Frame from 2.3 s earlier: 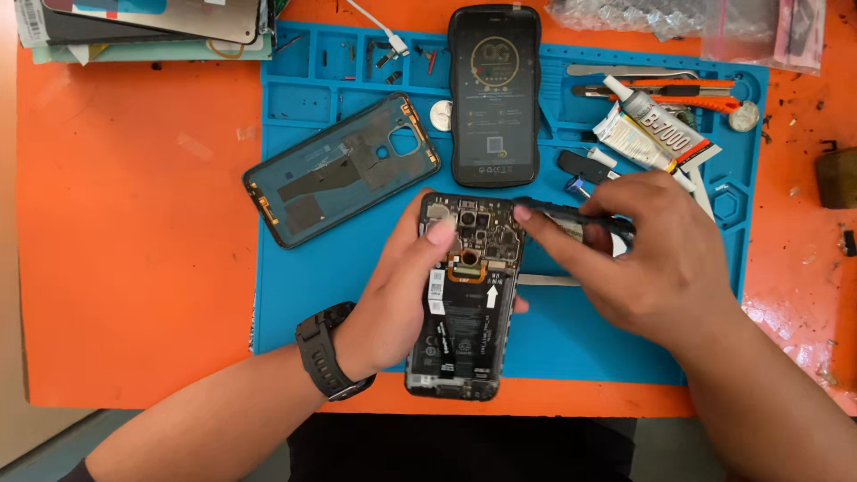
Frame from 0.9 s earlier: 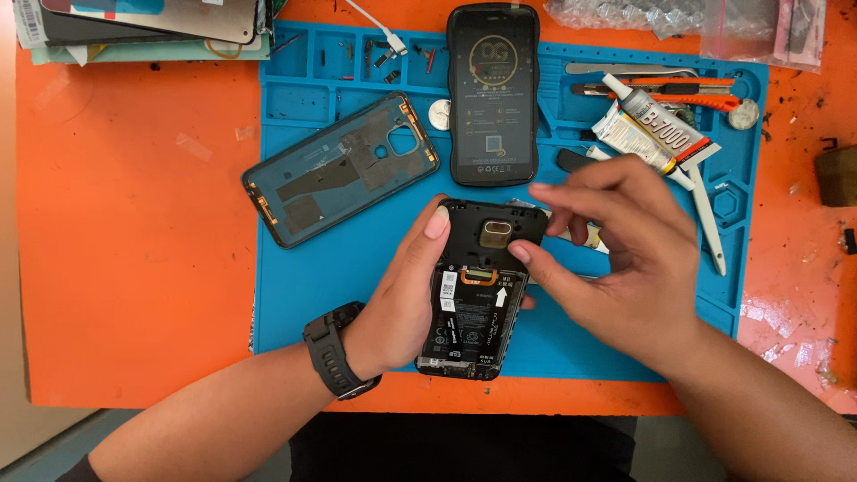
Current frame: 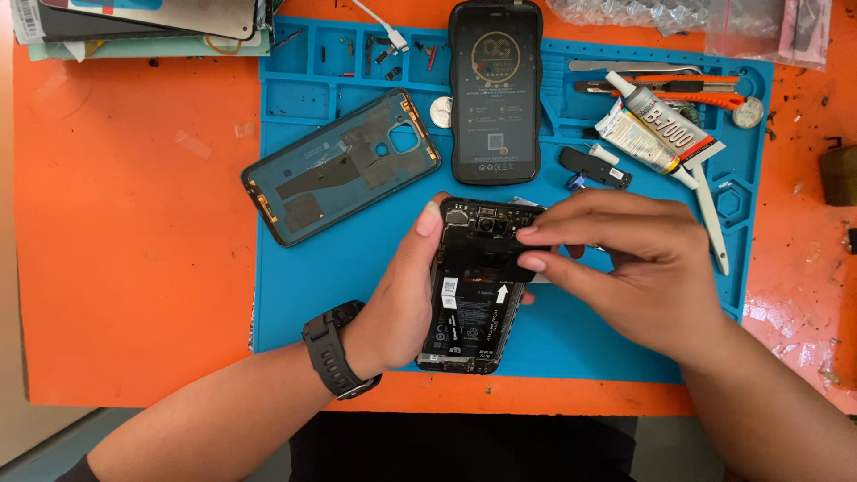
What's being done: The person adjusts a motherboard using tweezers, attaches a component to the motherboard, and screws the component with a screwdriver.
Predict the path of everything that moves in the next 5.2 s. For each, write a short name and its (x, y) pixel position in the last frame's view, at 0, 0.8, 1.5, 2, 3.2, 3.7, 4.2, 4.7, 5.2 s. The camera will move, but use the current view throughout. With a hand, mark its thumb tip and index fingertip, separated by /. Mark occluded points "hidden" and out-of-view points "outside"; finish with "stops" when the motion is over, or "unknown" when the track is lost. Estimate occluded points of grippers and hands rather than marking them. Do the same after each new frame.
opened black smartphone: (477, 287) (490, 295) (489, 289) (493, 274) (507, 292) (499, 296) (498, 279) (491, 284) (476, 278)
black motherboard cover: (487, 254) (507, 243) (506, 243) (503, 218) (526, 248) (522, 251) (521, 227) (515, 231) (512, 242)
left hand: (437, 209)/(504, 208) (466, 219)/(510, 228) (470, 224)/(509, 227) (464, 223)/(502, 183) (494, 251)/(528, 226) (491, 252)/(510, 240) (477, 242)/(487, 224) (467, 229)/(475, 237) (472, 226)/(488, 237)
right hand: (528, 267)/(525, 236) (540, 239)/(523, 209) (533, 254)/(512, 214) (527, 254)/(517, 236) (571, 242)/(555, 256) (565, 244)/(544, 254) (551, 252)/(541, 229) (560, 253)/(541, 237) (544, 268)/(541, 254)

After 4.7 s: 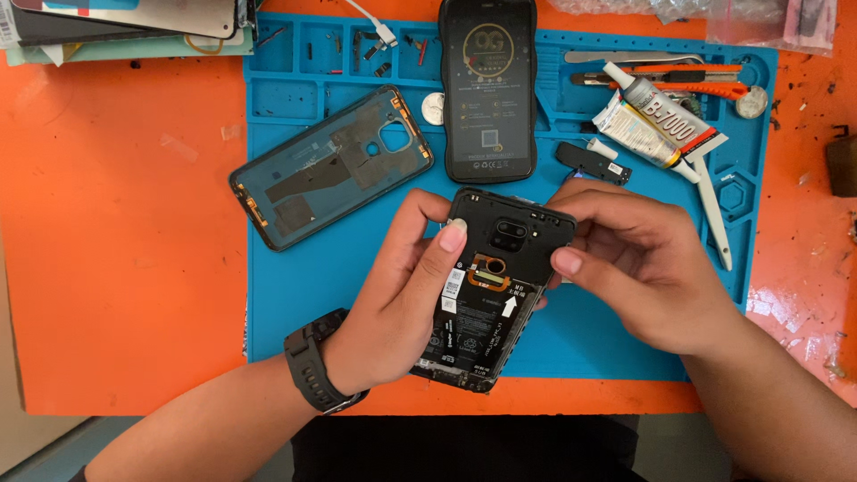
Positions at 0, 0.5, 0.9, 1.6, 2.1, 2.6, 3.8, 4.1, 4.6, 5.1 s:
opened black smartphone: (485, 289) (469, 282) (380, 285) (415, 321) stops
black motherboard cover: (509, 234) (505, 245) (442, 264) (480, 327) stops
silver screwdriver with blue cap: (583, 185) (583, 185) (583, 185) (604, 204) (643, 186) (658, 173) (609, 225) (606, 228) (639, 229) (713, 258)
left hand: (458, 234)/(467, 240) (463, 231)/(481, 240) (408, 248)/(426, 250) (456, 378)/(487, 282) (475, 393)/(479, 337) (476, 389)/(481, 356) (523, 290)/(536, 268) (522, 276)/(525, 268) (492, 266)/(489, 273) (521, 302)/(517, 284)
right hand: (555, 255)/(536, 239) (540, 270)/(536, 255) (568, 295)/(558, 247) (616, 224)/(623, 193) (636, 206)/(680, 145) (651, 178)/(739, 114) (583, 244)/(690, 190) (586, 242)/(698, 195) (616, 235)/(753, 200) (697, 252)/outside

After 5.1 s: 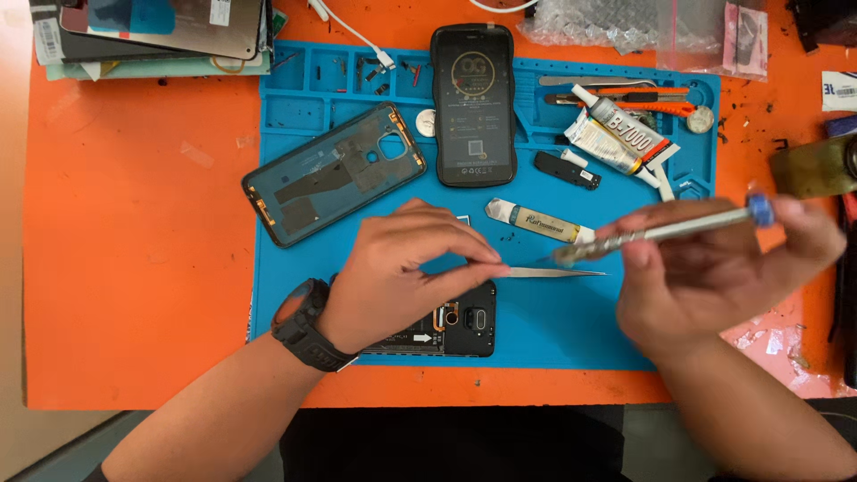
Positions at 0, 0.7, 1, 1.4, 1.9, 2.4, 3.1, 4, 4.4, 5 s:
silver screwdriver with blue cap: (656, 233) (619, 255) (615, 260) (609, 257) (499, 279) (487, 277) (524, 262) (562, 320) (565, 332) (494, 277)
left hand: (501, 280)/(497, 263) (510, 277)/(505, 268) (507, 275)/(505, 264) (521, 300)/(516, 258) (435, 353)/(443, 305) (432, 358)/(440, 301) (449, 299)/(451, 273) (444, 290)/(464, 281) (448, 303)/(466, 288) (414, 382)/(443, 309)
right hand: (644, 231)/(770, 207) (599, 267)/(720, 247) (582, 263)/(725, 259) (584, 262)/(719, 254) (490, 301)/(547, 273) (481, 300)/(529, 265) (504, 274)/(600, 250) (553, 343)/(573, 319) (567, 365)/(565, 311) (486, 298)/(553, 274)

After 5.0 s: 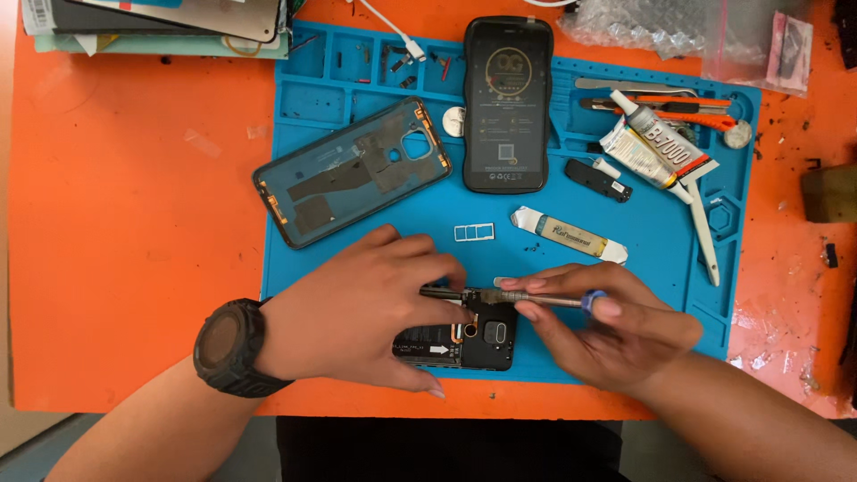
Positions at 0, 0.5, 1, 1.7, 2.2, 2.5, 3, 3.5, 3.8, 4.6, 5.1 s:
silver screwdriver with blue cap: (536, 297) (525, 300) (503, 315) (508, 306) (509, 312) (509, 315) (546, 300) (553, 300) (570, 300) (604, 316) (606, 355)
left hand: (439, 399)/(471, 322) (443, 390)/(469, 318) (442, 393)/(468, 320) (427, 384)/(470, 324) (424, 387)/(464, 321) (429, 384)/(467, 322) (480, 322)/(479, 297) (484, 309)/(485, 293) (483, 302)/(485, 288) (482, 318)/(486, 304) (488, 320)/(500, 310)
right hand: (521, 316)/(610, 304) (510, 317)/(584, 301) (506, 333)/(536, 323) (511, 319)/(550, 319) (496, 325)/(541, 317) (497, 333)/(539, 325) (526, 318)/(628, 305) (539, 321)/(532, 293) (541, 316)/(663, 292) (611, 347)/(621, 315) (575, 360)/(583, 337)

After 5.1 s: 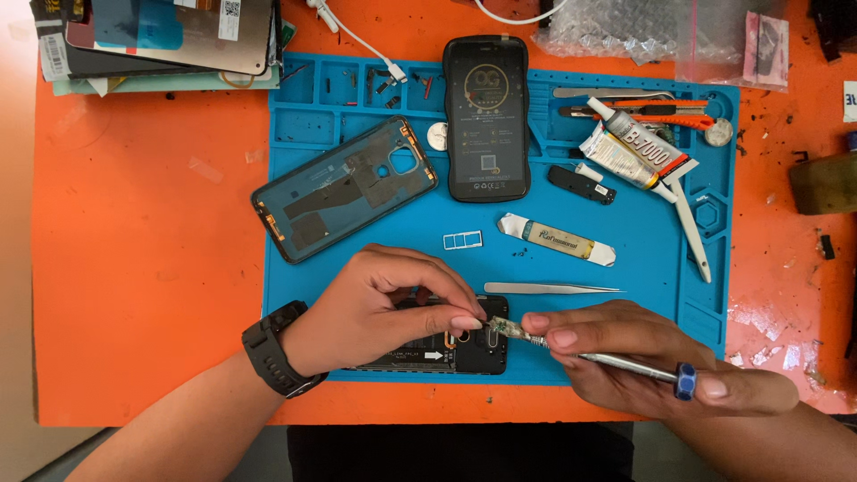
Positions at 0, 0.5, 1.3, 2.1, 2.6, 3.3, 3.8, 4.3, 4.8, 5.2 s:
silver screwdriver with blue cap: (587, 353) (586, 378) (534, 302) (522, 309) (518, 305) (540, 291) (554, 296) (594, 327) (596, 351) (597, 350)
left hand: (468, 323)/(481, 313) (474, 362)/(486, 330) (461, 394)/(468, 313) (462, 408)/(477, 318) (466, 406)/(480, 317) (481, 338)/(470, 299) (483, 319)/(488, 306) (482, 304)/(491, 301) stops
right hand: (560, 360)/(562, 336) (557, 384)/(560, 355) (518, 315)/(578, 303) (519, 326)/(556, 315) (510, 319)/(540, 307) (520, 317)/(610, 281) (519, 319)/(630, 279) (684, 342)/(569, 320) (558, 346)/(573, 338) (557, 350)/(580, 340)

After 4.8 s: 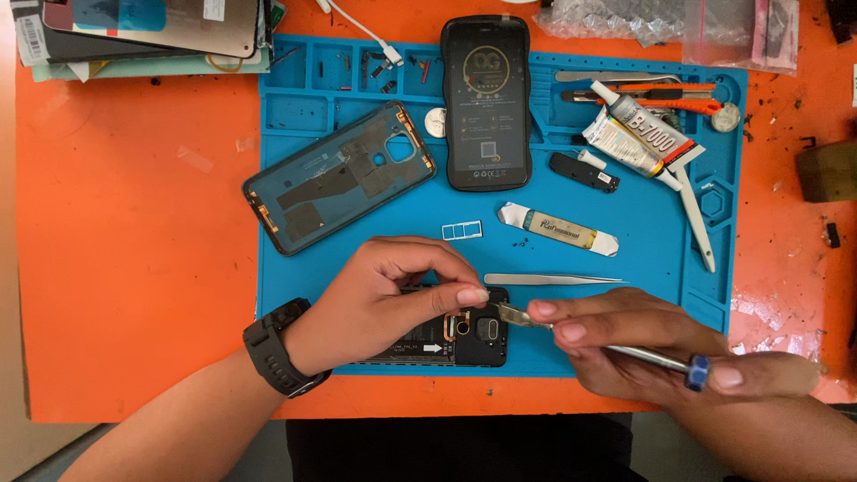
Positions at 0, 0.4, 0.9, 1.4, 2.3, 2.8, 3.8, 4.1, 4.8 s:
silver screwdriver with blue cap: (599, 344) (600, 344) (601, 348) (597, 338) (527, 313) (515, 331) (515, 349) (511, 345) (559, 309)
left hand: (477, 297)/(489, 293) (477, 299)/(491, 297) (479, 305)/(490, 301) (481, 306)/(491, 302) (454, 392)/(468, 323) (453, 401)/(468, 323) (463, 398)/(471, 324) (468, 395)/(465, 329) (490, 335)/(493, 307)
right hand: (559, 339)/(575, 331) (558, 343)/(582, 333) (561, 349)/(582, 337) (565, 354)/(575, 320) (513, 336)/(562, 308) (515, 350)/(546, 339) (491, 356)/(535, 367) (493, 356)/(533, 363) (522, 332)/(635, 299)

